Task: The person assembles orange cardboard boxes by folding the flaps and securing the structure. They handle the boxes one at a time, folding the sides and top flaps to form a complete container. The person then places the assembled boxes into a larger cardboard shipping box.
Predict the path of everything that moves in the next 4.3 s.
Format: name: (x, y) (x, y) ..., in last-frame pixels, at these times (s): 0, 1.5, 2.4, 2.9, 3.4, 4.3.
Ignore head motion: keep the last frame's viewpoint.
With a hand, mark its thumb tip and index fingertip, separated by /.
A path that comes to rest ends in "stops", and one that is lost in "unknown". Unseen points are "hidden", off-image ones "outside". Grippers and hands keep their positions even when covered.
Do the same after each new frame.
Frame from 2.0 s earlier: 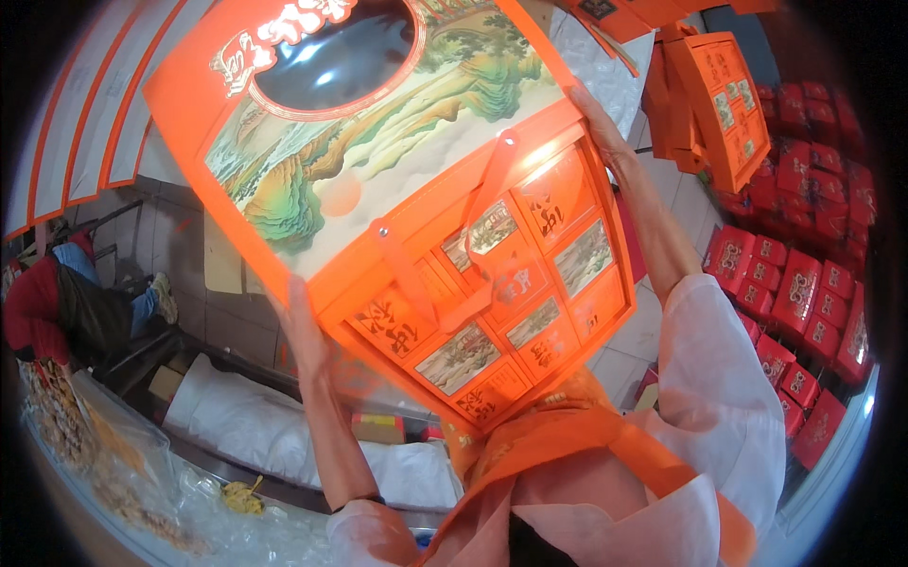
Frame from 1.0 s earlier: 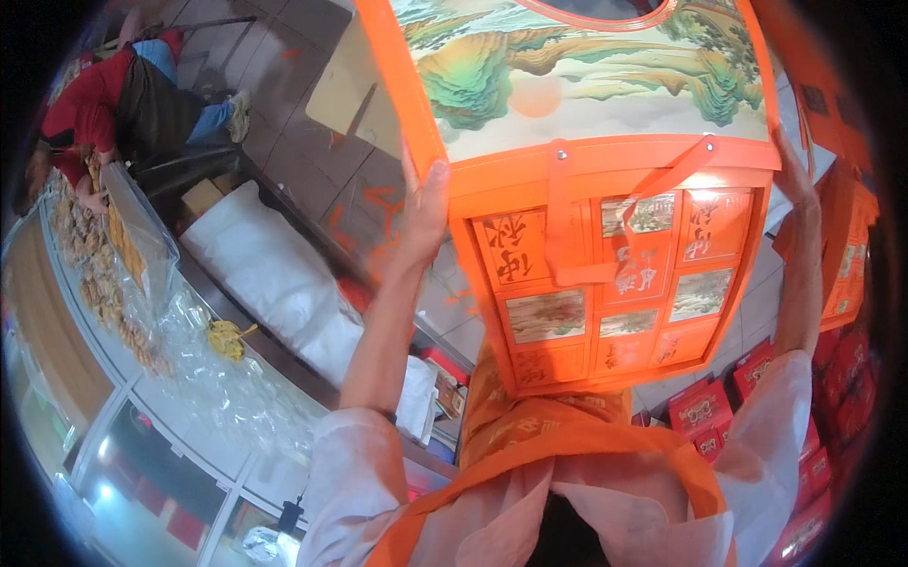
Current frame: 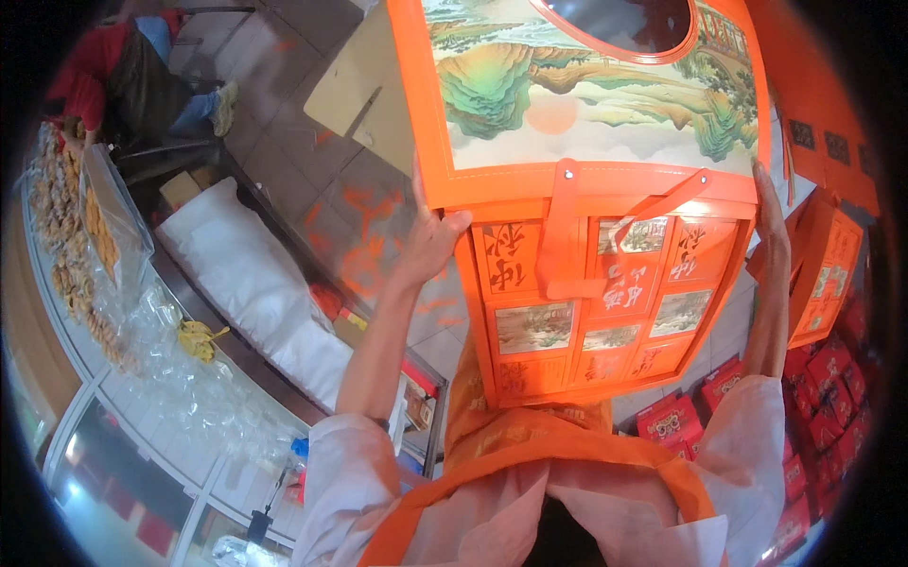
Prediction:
orange gift bag with landscape print and round window: (603, 82) (588, 80) (584, 51) (578, 53) (587, 52) (605, 62)
orange tray of small printed boxes: (610, 291) (611, 287) (625, 274) (619, 275) (618, 277) (610, 288)
left hand: (465, 212)/(420, 153) (433, 164)/(398, 131) (414, 152)/(397, 128) (414, 152)/(410, 135) (419, 156)/(438, 146) (449, 140)/(426, 108)

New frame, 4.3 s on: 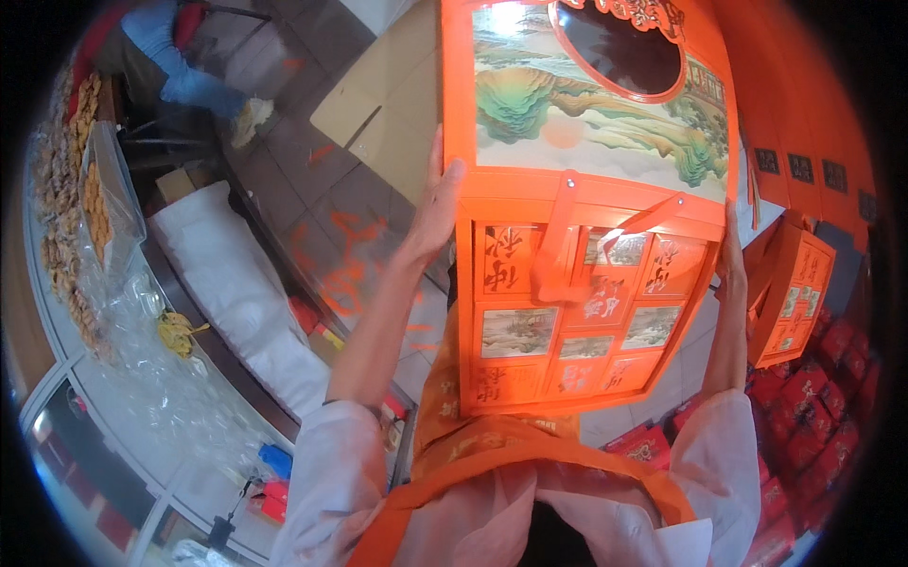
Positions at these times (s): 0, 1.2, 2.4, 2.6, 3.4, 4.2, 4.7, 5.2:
orange tray of small printed boxes: (589, 301) (568, 307) (578, 299) (579, 296) (573, 295) (579, 297) (581, 297) (586, 302)
left hand: (460, 157)/(439, 129) (456, 153)/(443, 137) (451, 154)/(450, 143) (443, 157)/(440, 144) (445, 153)/(443, 147) (450, 164)/(448, 155) (429, 162)/(438, 157) (447, 193)/(447, 183)
right hand: (731, 201)/(708, 194) (696, 260)/(678, 251) (724, 206)/(695, 189) (715, 219)/(694, 199) (699, 202)/(684, 195) (724, 207)/(695, 193) (720, 222)/(694, 208) (723, 227)/(700, 211)

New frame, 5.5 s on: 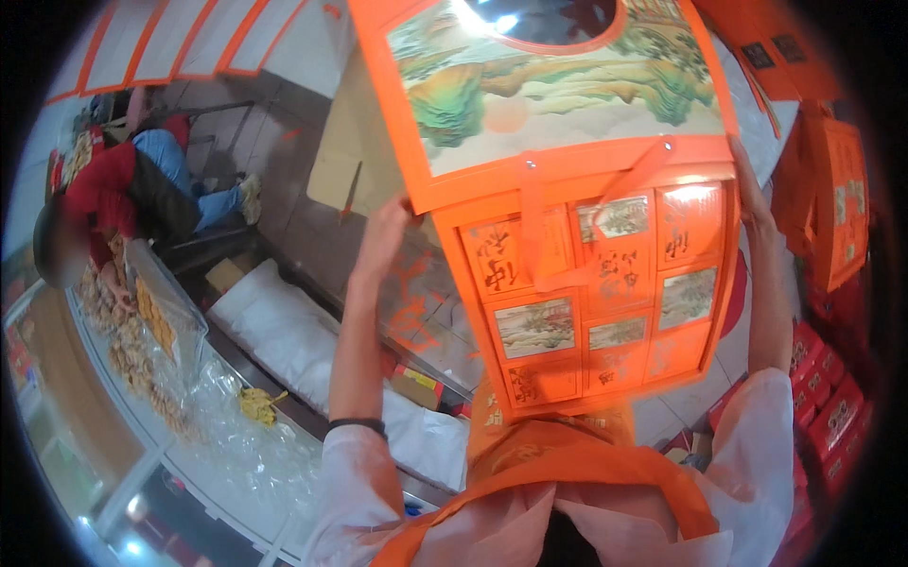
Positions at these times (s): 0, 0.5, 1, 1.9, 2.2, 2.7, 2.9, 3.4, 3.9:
orange gift bag with landscape print and round window: (550, 71) (547, 67) (542, 70) (545, 73) (546, 82) (543, 78) (542, 77) (524, 55) (535, 50)
orange tray of small printed boxes: (603, 281) (600, 279) (601, 275) (601, 276) (603, 282) (600, 278) (602, 281) (614, 271) (620, 269)
left hand: (412, 196)/(420, 189) (437, 158)/(432, 158) (438, 165)/(429, 161) (427, 195)/(448, 186) (436, 221)/(441, 191) (401, 187)/(413, 169) (408, 150)/(415, 153) (383, 178)/(389, 169) (395, 180)/(389, 171)
right hand: (735, 138)/(712, 130) (735, 129)/(708, 125) (718, 104)/(702, 97) (722, 97)/(703, 89) (721, 93)/(706, 90) (719, 97)/(708, 94) (721, 100)/(705, 94) (723, 96)/(710, 77) (724, 106)/(704, 103)

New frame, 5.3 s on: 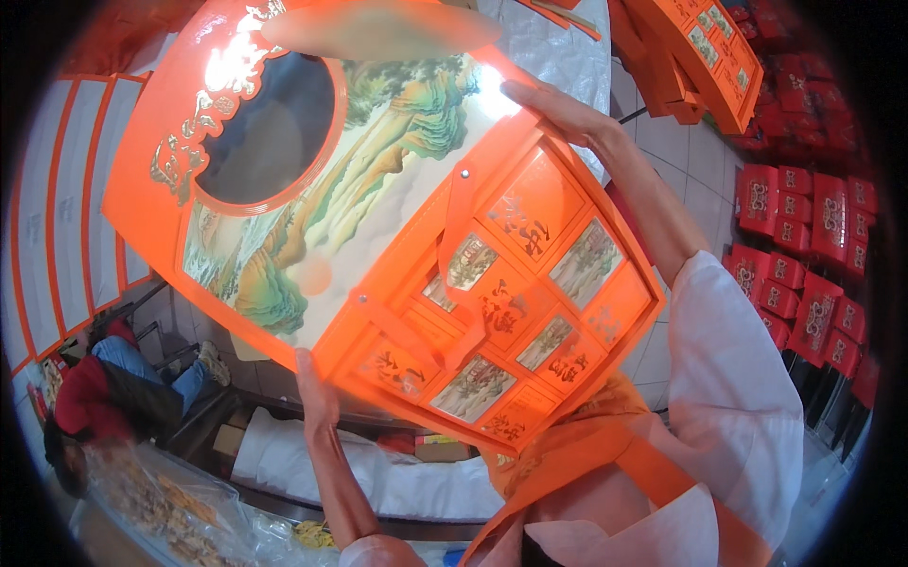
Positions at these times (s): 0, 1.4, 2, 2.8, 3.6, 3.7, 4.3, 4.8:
orange gift bag with landscape print and round window: (309, 191) (344, 154) (322, 158) (347, 180) (320, 159) (315, 151) (321, 147) (315, 142)
left hand: (297, 351)/(318, 334) (340, 328)/(323, 314) (201, 262)/(217, 240) (210, 284)/(228, 254) (291, 326)/(316, 297) (288, 331)/(313, 297) (284, 327)/(303, 284) (282, 329)/(311, 285)
right hand: (508, 87)/(499, 75) (542, 98)/(527, 103) (542, 92)/(525, 79) (522, 42)/(520, 36) (491, 35)/(486, 34) (494, 31)/(491, 26) (504, 19)/(501, 19) (503, 16)/(502, 13)

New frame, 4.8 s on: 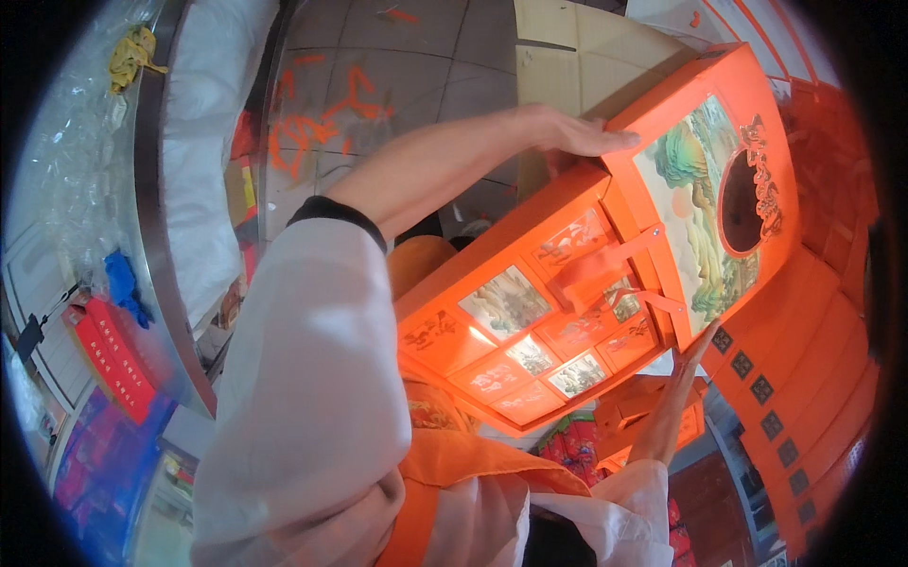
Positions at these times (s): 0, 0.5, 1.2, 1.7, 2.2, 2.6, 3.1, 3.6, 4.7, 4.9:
orange gift bag with landscape print and round window: (707, 198) (706, 194) (703, 208) (698, 215) (701, 223) (708, 217) (704, 215) (706, 212) (721, 243) (720, 241)
left hand: (644, 141)/(612, 141) (631, 155)/(598, 144) (608, 183)/(591, 140) (598, 162)/(581, 141) (603, 146)/(589, 132) (599, 118)/(595, 118) (576, 114)/(573, 108) (589, 134)/(577, 108) (625, 132)/(616, 124) (636, 141)/(631, 132)
right hand: (719, 324)/(708, 311) (715, 326)/(710, 312) (709, 325)/(700, 312) (719, 326)/(707, 310) (728, 337)/(710, 316) (730, 344)/(713, 324) (726, 348)/(707, 325) (723, 348)/(705, 325) (693, 351)/(691, 336) (686, 338)/(682, 332)

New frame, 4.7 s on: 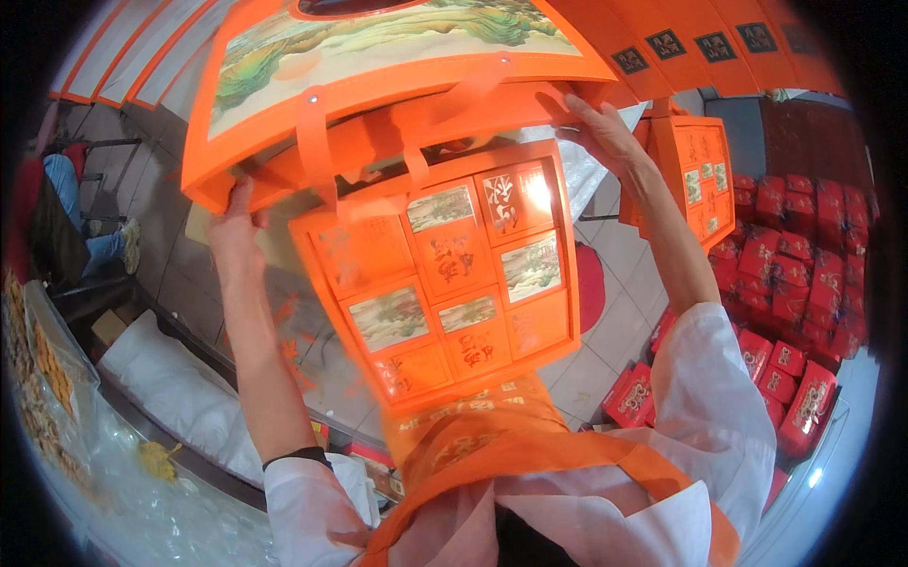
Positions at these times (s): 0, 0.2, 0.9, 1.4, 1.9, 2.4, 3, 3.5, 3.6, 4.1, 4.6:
orange gift bag with landscape print and round window: (390, 50) (393, 48) (378, 53) (389, 88) (390, 94) (383, 106) (387, 102) (394, 88) stops
orange tray of small printed boxes: (451, 269) (451, 269) (451, 269) (451, 269) (451, 269) (446, 271) (448, 266) (453, 255) (451, 254) (453, 250) (453, 246)
left hand: (244, 177)/(244, 178) (247, 172)/(243, 172) (243, 177)/(238, 171) (286, 196)/(283, 187) (287, 206)/(287, 203) (289, 212)/(297, 210) (269, 214)/(278, 202) (289, 176)/(290, 174) (289, 181)/(291, 179) (285, 185)/(287, 187) (283, 188)/(279, 186)
right hand: (568, 100)/(557, 93) (557, 100)/(551, 102) (564, 90)/(555, 83) (532, 117)/(525, 113) (537, 130)/(524, 135) (538, 137)/(527, 137) (540, 141)/(536, 134) (545, 129)/(533, 134) (553, 130)/(535, 135) (553, 138)/(544, 129) (544, 95)/(528, 107)

